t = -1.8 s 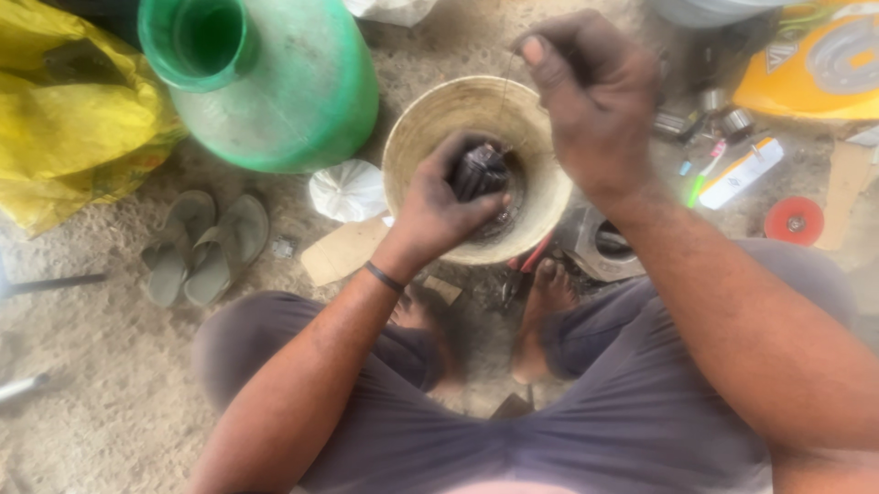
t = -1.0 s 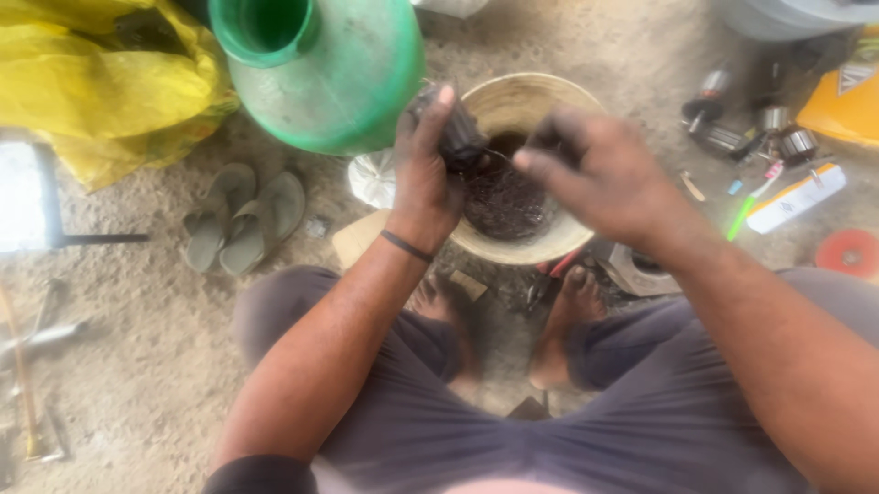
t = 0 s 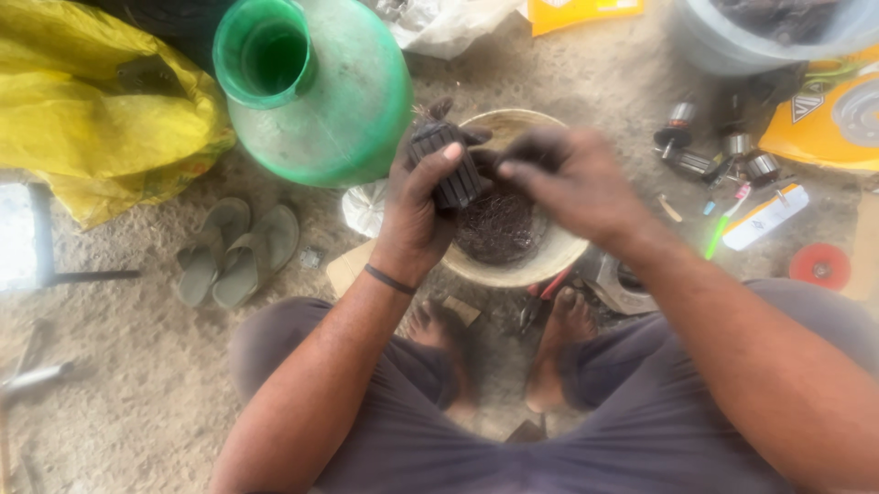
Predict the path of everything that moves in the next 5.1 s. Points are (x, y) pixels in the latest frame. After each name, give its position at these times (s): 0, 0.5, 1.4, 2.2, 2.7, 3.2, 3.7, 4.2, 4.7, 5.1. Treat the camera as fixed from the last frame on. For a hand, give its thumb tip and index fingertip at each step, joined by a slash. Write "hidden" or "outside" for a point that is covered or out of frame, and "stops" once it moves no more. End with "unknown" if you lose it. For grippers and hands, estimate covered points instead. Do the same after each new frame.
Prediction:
dark slotted motor armature: (445, 165) (519, 192) (513, 189) (425, 158) (408, 160) (500, 192) (530, 203) (520, 203) (510, 186) (516, 190)
left hand: (455, 153)/(444, 104) (507, 219)/(528, 142) (512, 212)/(518, 146) (419, 123)/(409, 119) (382, 133)/(406, 91) (519, 194)/(522, 145) (536, 220)/(549, 174) (512, 201)/(529, 162) (503, 188)/(509, 141) (511, 190)/(513, 145)
right hand: (511, 171)/(508, 170) (556, 99)/(551, 102) (580, 78)/(571, 85) (519, 195)/(533, 177) (516, 171)/(524, 181) (638, 68)/(618, 87) (681, 39)/(643, 82) (553, 188)/(558, 178) (540, 170)/(543, 163) (530, 171)/(535, 167)

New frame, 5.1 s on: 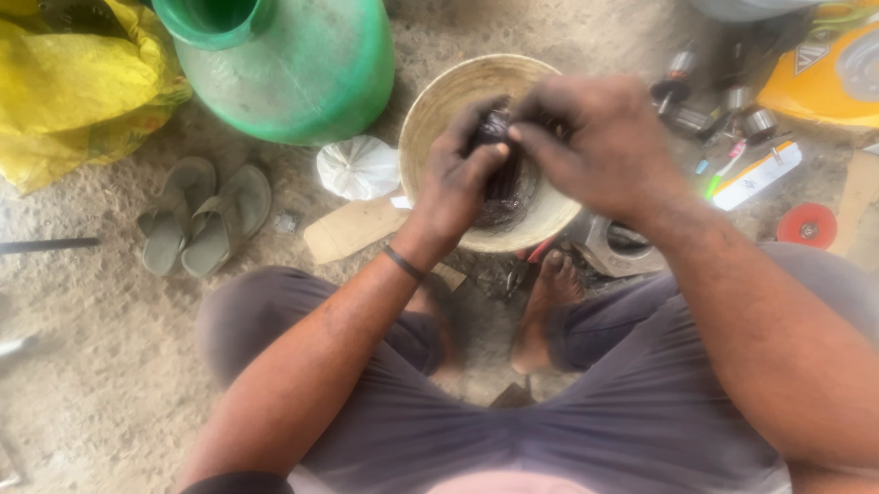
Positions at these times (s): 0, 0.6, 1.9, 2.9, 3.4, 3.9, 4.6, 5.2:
dark slotted motor armature: (500, 151) (392, 106) (489, 167) (499, 153) (497, 144) (458, 126) (444, 135) (436, 130)
left hand: (494, 151)/(496, 101) (389, 71)/(384, 63) (502, 160)/(513, 103) (521, 178)/(512, 116) (517, 165)/(497, 107) (437, 120)/(441, 85) (444, 110)/(451, 83) (398, 82)/(441, 70)
right hand: (515, 129)/(520, 124) (544, 141)/(557, 132) (586, 25)/(586, 48) (581, 29)/(578, 46) (586, 26)/(584, 45) (546, 111)/(534, 119) (527, 100)/(528, 109) (492, 170)/(493, 152)

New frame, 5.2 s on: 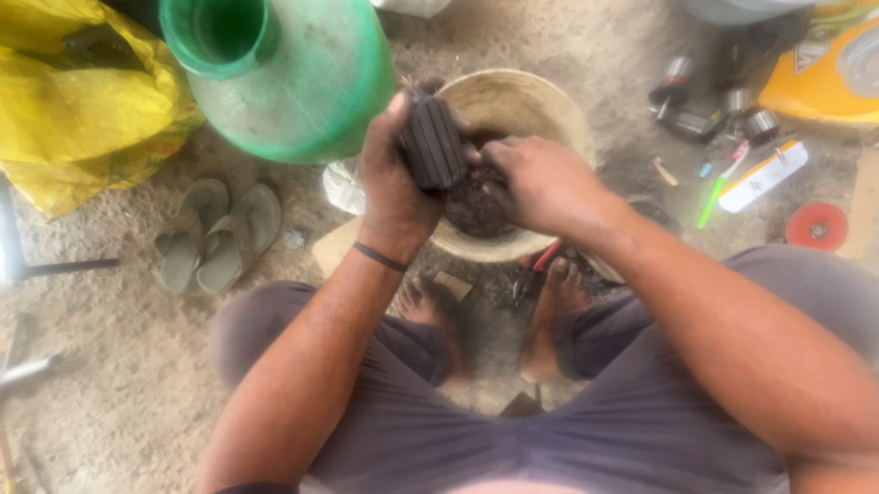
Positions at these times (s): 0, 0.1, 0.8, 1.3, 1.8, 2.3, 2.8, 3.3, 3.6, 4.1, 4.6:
dark slotted motor armature: (433, 143) (435, 150) (438, 151) (469, 168) (436, 142) (440, 134) (441, 121) (442, 112) (485, 110) (496, 147) (498, 164)
left hand: (393, 98)/(436, 85) (392, 105)/(446, 91) (393, 102)/(464, 109) (431, 110)/(491, 142) (410, 100)/(435, 91) (404, 116)/(438, 96) (412, 104)/(432, 105) (462, 125)/(418, 72) (508, 147)/(467, 78) (509, 171)/(468, 70) (516, 195)/(500, 148)
right hand: (491, 178)/(492, 162) (497, 160)/(498, 150) (504, 118)/(500, 98) (500, 112)/(502, 103) (505, 122)/(505, 117) (534, 98)/(548, 95) (486, 166)/(485, 168) (504, 152)/(507, 144) (492, 156)/(509, 99) (495, 188)/(486, 125) (516, 150)/(518, 114)

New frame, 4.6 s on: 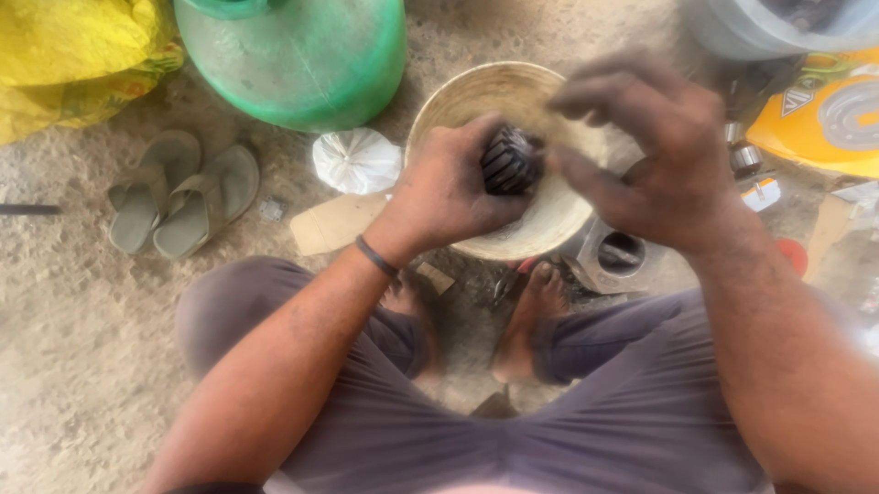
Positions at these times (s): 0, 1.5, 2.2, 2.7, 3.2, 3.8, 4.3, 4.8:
dark slotted motor armature: (510, 161) (511, 166) (510, 174) (515, 181) (512, 174) (516, 173) (518, 180) (510, 175)
left hand: (525, 196)/(514, 144) (544, 203)/(521, 178) (535, 205)/(504, 172) (513, 201)/(495, 169) (537, 209)/(522, 157) (529, 191)/(510, 157) (531, 193)/(511, 173) (543, 215)/(529, 154)
right hand: (538, 149)/(549, 110) (545, 153)/(553, 137) (541, 167)/(549, 153) (584, 116)/(593, 113) (558, 148)/(565, 136) (550, 170)/(561, 164) (553, 170)/(560, 166) (584, 122)/(584, 120)

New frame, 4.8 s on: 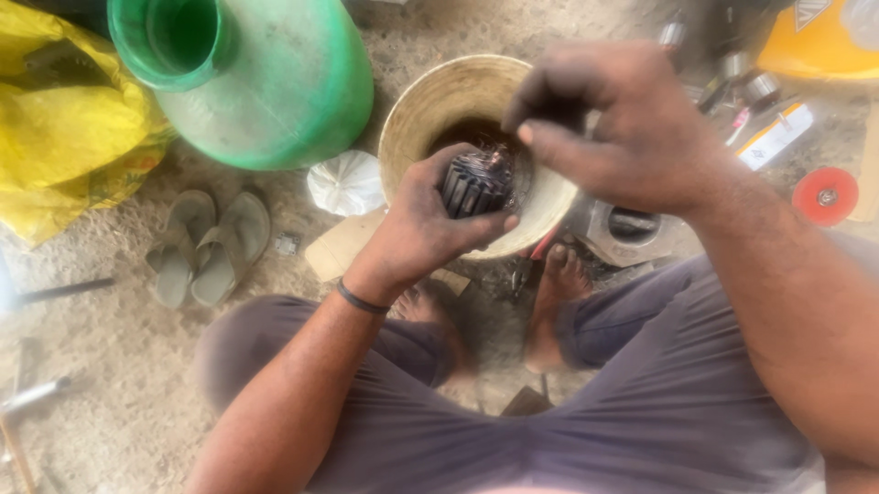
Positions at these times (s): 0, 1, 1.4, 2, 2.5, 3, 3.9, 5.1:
dark slotted motor armature: (475, 185) (471, 179) (469, 184) (468, 186) (471, 188) (467, 184) (449, 177) (455, 163)
left hand: (511, 220)/(494, 159) (505, 201)/(475, 157) (512, 207)/(482, 172) (511, 215)/(488, 163) (504, 220)/(496, 167) (506, 222)/(491, 154) (495, 212)/(479, 147) (498, 195)/(434, 130)
right hand: (529, 124)/(528, 122) (511, 155)/(506, 140) (507, 164)/(505, 148) (529, 114)/(537, 113) (515, 150)/(508, 132) (508, 155)/(501, 133) (484, 188)/(499, 162) (494, 171)/(466, 129)

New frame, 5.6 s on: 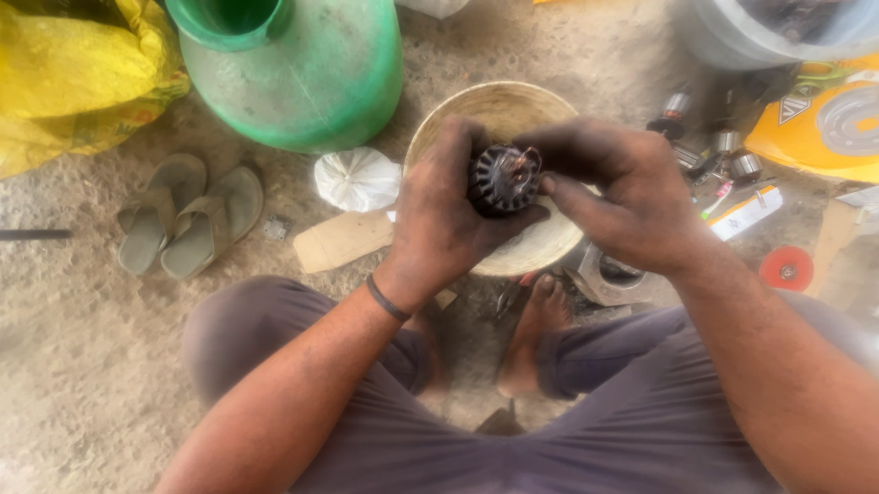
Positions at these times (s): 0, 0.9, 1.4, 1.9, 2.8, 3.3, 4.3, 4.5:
dark slotted motor armature: (505, 180) (519, 189) (494, 180) (456, 167) (436, 159) (458, 180) (515, 212) (515, 200)
left hand: (543, 211)/(488, 143) (522, 180)/(516, 133) (491, 151)/(492, 130) (461, 124)/(441, 122) (406, 118)/(449, 70) (448, 142)/(454, 127) (543, 242)/(535, 143) (538, 236)/(539, 157)
right hand: (551, 182)/(528, 150) (558, 171)/(559, 170) (590, 139)/(587, 144) (516, 203)/(523, 202) (580, 136)/(584, 139) (590, 156)/(599, 162) (619, 104)/(607, 107) (609, 122)/(594, 123)

